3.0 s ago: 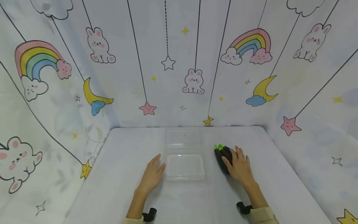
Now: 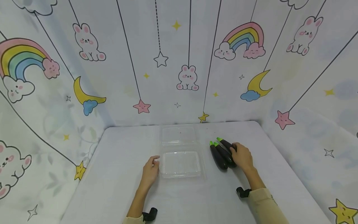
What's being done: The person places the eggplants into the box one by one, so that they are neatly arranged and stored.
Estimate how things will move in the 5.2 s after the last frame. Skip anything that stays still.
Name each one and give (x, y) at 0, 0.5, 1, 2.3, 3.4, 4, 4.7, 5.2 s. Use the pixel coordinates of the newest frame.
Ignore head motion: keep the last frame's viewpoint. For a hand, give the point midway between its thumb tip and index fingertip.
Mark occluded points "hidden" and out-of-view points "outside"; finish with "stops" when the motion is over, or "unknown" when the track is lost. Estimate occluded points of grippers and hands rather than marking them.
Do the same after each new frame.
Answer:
dark purple eggplant with green stem: (228, 145) (228, 143) (226, 141) (209, 140) (191, 145) (187, 147) (182, 149) (181, 149)
right hand: (234, 146) (234, 144) (231, 142) (212, 140) (195, 146) (190, 147) (186, 149) (185, 150)

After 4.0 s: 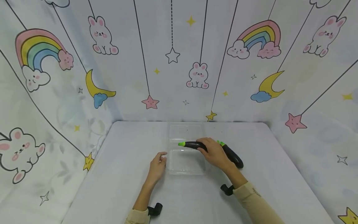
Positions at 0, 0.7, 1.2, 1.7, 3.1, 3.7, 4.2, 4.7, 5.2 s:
dark purple eggplant with green stem: (195, 145) (190, 147) (189, 147) (187, 149) stops
right hand: (198, 145) (194, 147) (192, 148) (191, 149) (190, 150) (193, 148) (202, 145) (211, 143) (225, 146)

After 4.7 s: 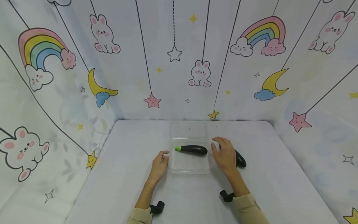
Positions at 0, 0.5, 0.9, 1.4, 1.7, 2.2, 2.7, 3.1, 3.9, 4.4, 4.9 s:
dark purple eggplant with green stem: (239, 159) (239, 159) (239, 159) (235, 153) (235, 153) (235, 152) (235, 151) (235, 147) (229, 143) (222, 145) (218, 148)
right hand: (214, 142) (227, 145) (236, 148) (238, 152) (238, 153) (239, 152) (240, 150) (240, 147) (231, 142) (223, 144) (218, 146)

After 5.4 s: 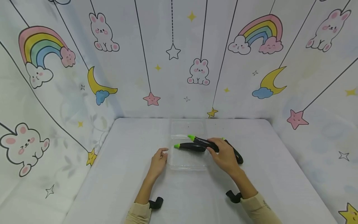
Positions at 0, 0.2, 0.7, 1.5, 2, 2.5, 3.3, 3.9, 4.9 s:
dark purple eggplant with green stem: (204, 143) (202, 144) (196, 147) (190, 152) (190, 153) (189, 153) (190, 153) stops
dark purple eggplant with green stem: (236, 154) (236, 154) (236, 154) (236, 154) (236, 154) (236, 154) (236, 154) (236, 154) (228, 148)
right hand: (209, 145) (207, 146) (201, 149) (195, 153) (194, 155) (193, 155) (195, 153) (213, 145) (233, 150)

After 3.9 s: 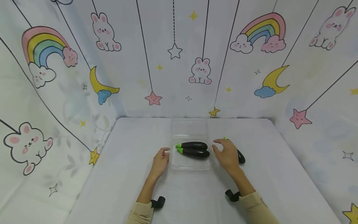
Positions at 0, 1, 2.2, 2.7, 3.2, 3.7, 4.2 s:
dark purple eggplant with green stem: (240, 156) (231, 148) (233, 146) (231, 143) (230, 142) (227, 141) (219, 141)
right hand: (215, 144) (235, 149) (237, 149) (237, 147) (236, 144) (232, 143) (225, 144)

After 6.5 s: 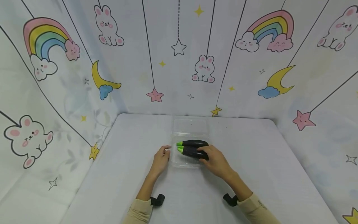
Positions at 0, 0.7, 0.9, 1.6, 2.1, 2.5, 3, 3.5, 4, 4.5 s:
left hand: (171, 149) (171, 149) (171, 149) (168, 146) (167, 137) (171, 134) (173, 133) (173, 133) (173, 133) (172, 137)
right hand: (200, 156) (199, 159) (198, 159) (203, 148) (215, 134) (213, 135) (214, 134) (214, 133) (213, 136) (216, 138)

